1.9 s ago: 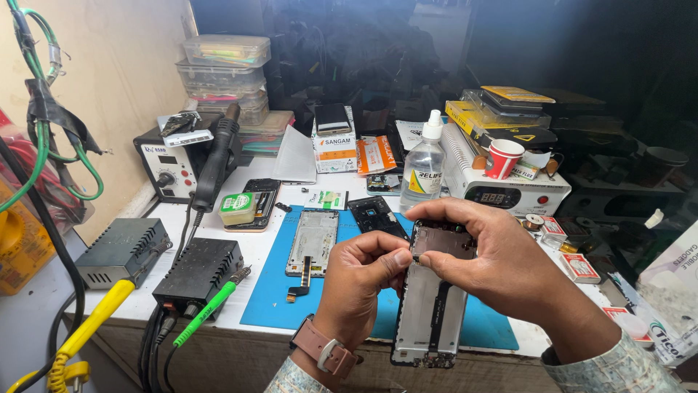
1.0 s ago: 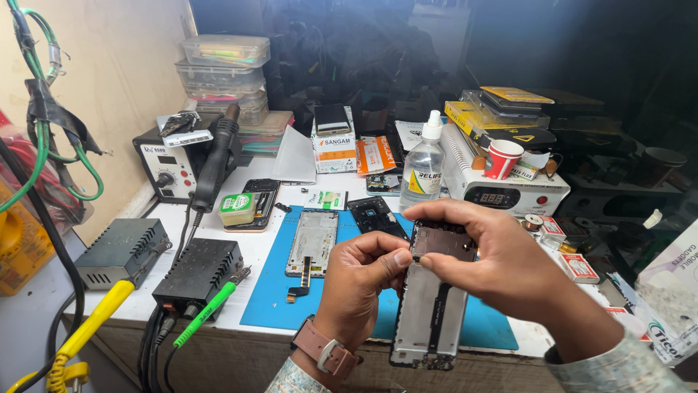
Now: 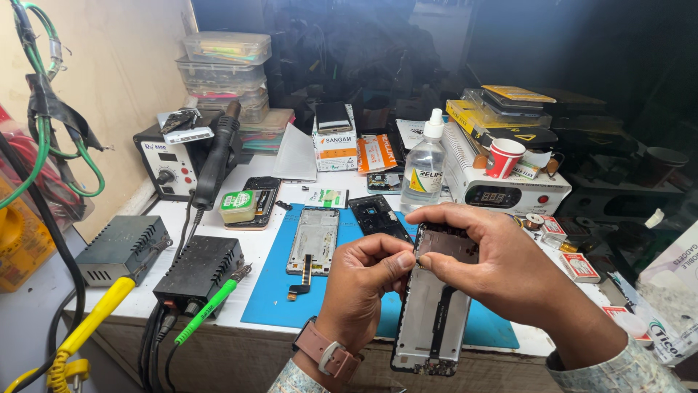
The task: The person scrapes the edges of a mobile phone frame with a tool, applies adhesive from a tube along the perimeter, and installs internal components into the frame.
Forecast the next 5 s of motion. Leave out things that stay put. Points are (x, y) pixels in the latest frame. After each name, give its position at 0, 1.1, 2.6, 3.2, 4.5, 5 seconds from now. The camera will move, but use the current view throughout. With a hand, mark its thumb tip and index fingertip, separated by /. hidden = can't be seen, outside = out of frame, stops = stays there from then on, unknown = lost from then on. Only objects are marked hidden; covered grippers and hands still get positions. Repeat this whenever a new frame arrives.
phone frame with silver plate and black flex cable: (434, 297) (436, 286) (443, 289) (435, 261) (412, 203) (413, 208)
left hand: (409, 256)/(411, 256) (404, 257)/(404, 253) (409, 256)/(411, 255) (390, 229)/(405, 225) (384, 169)/(385, 176) (387, 175)/(392, 179)
right hand: (424, 261)/(411, 222) (419, 257)/(437, 202) (426, 255)/(445, 203) (423, 228)/(442, 184) (395, 175)/(413, 138) (403, 180)/(423, 149)

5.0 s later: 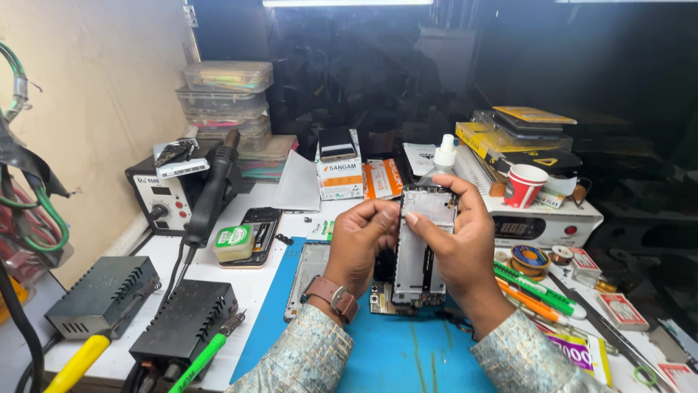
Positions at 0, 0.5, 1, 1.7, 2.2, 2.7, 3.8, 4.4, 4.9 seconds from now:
right hand: (411, 216)/(432, 179) (410, 214)/(424, 178) (403, 219)/(421, 181) (406, 214)/(421, 176) (405, 216)/(420, 179) (404, 216)/(418, 179) (415, 211)/(427, 173) (414, 216)/(421, 175) (410, 221)/(416, 178)

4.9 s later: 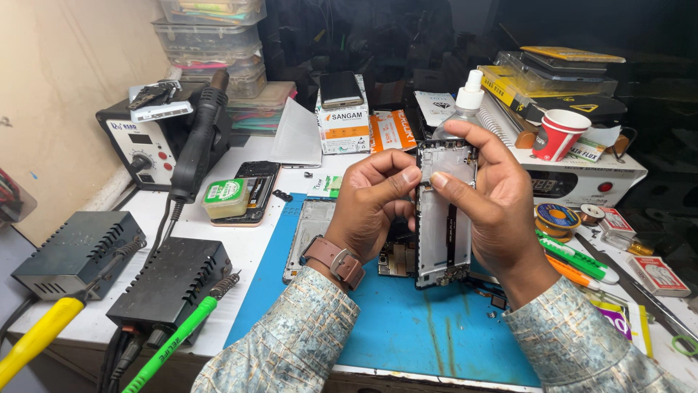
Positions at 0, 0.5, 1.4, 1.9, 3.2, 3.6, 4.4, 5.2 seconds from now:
left hand: (412, 169)/(416, 176) (411, 165)/(428, 171) (437, 195)/(427, 183) (414, 167)/(420, 189) (427, 179)/(424, 182) (413, 169)/(419, 183) (439, 195)/(432, 172) (409, 159)/(416, 177)
right hand: (438, 178)/(447, 126) (457, 170)/(459, 126) (453, 178)/(444, 130) (447, 184)/(431, 136) (450, 178)/(443, 130) (448, 178)/(442, 130) (456, 171)/(455, 126) (443, 177)/(449, 128)

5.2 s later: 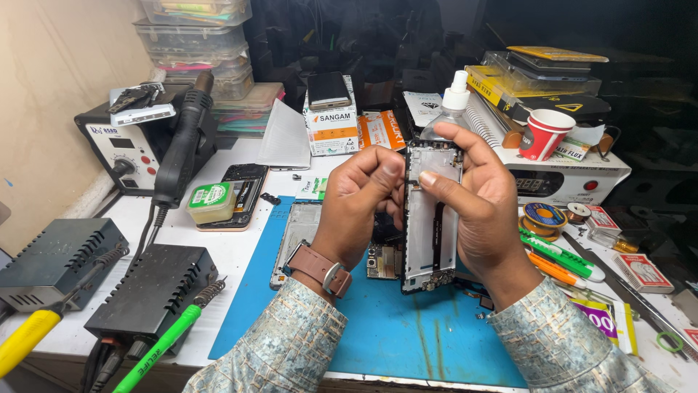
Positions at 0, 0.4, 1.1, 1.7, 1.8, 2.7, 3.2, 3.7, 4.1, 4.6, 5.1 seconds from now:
phone frame with silver plate and black flex cable: (431, 215) (437, 209) (438, 209) (436, 214) (437, 212) (438, 202) (438, 201) (439, 202) (438, 202) (437, 202) (440, 193)
left hand: (395, 161)/(402, 178) (414, 181)/(412, 169) (422, 196)/(415, 169) (400, 168)/(408, 168) (417, 187)/(412, 164) (419, 188)/(416, 161) (416, 188)/(413, 162) (418, 191)/(415, 166) (418, 191)/(415, 166) (417, 193)/(414, 168) (414, 183)/(416, 166)
right hand: (429, 178)/(434, 128) (435, 172)/(442, 123) (439, 172)/(447, 120) (431, 177)/(440, 123) (437, 173)/(442, 123) (428, 169)/(454, 116) (426, 175)/(453, 114) (431, 175)/(455, 118) (428, 173)/(454, 116) (427, 174)/(455, 117) (450, 160)/(465, 104)

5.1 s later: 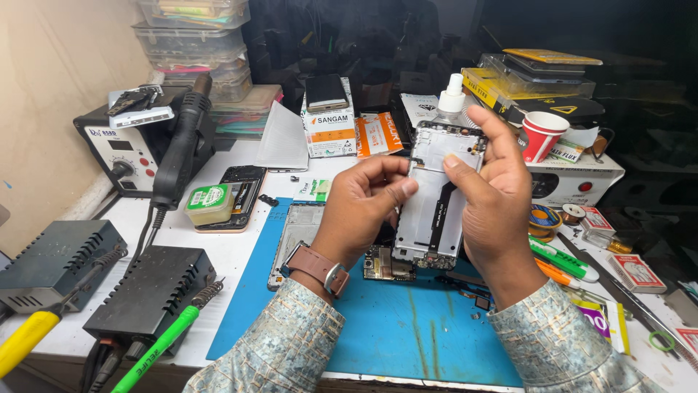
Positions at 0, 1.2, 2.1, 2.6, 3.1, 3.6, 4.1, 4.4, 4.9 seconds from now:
phone frame with silver plate and black flex cable: (438, 194) (413, 177) (413, 178) (415, 182) (425, 186) stops
metal tweezers: hidden (483, 250) (510, 134) (513, 163) (490, 181) stops
left hand: (413, 184)/(415, 168) (393, 174)/(389, 161) (392, 175)/(389, 166) (396, 177)/(394, 167) (404, 186)/(401, 171) (408, 189)/(405, 174) stops
right hand: (448, 163)/(464, 108) (510, 268)/(500, 258) (515, 123)/(498, 115) (482, 164)/(473, 156) (460, 173)/(459, 173) (466, 166)/(462, 170) (470, 166)/(464, 170) (463, 169)/(459, 173) (469, 166)/(467, 171)

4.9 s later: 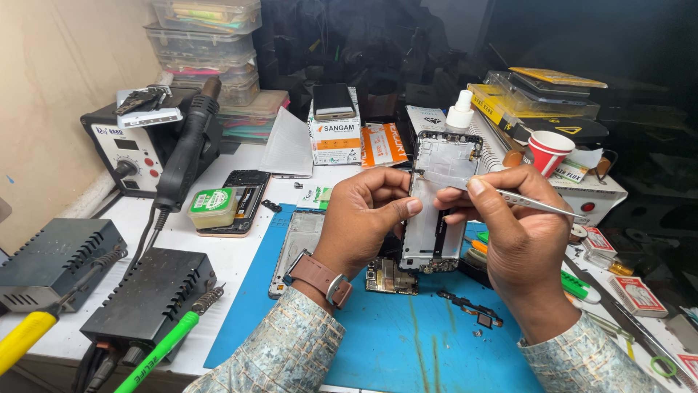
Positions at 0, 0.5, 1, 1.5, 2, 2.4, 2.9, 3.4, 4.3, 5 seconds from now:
left hand: (418, 205)/(417, 188) (418, 205)/(417, 187) (418, 204)/(415, 187) (419, 206)/(417, 187) (418, 204)/(409, 164) (419, 203)/(415, 160) stops

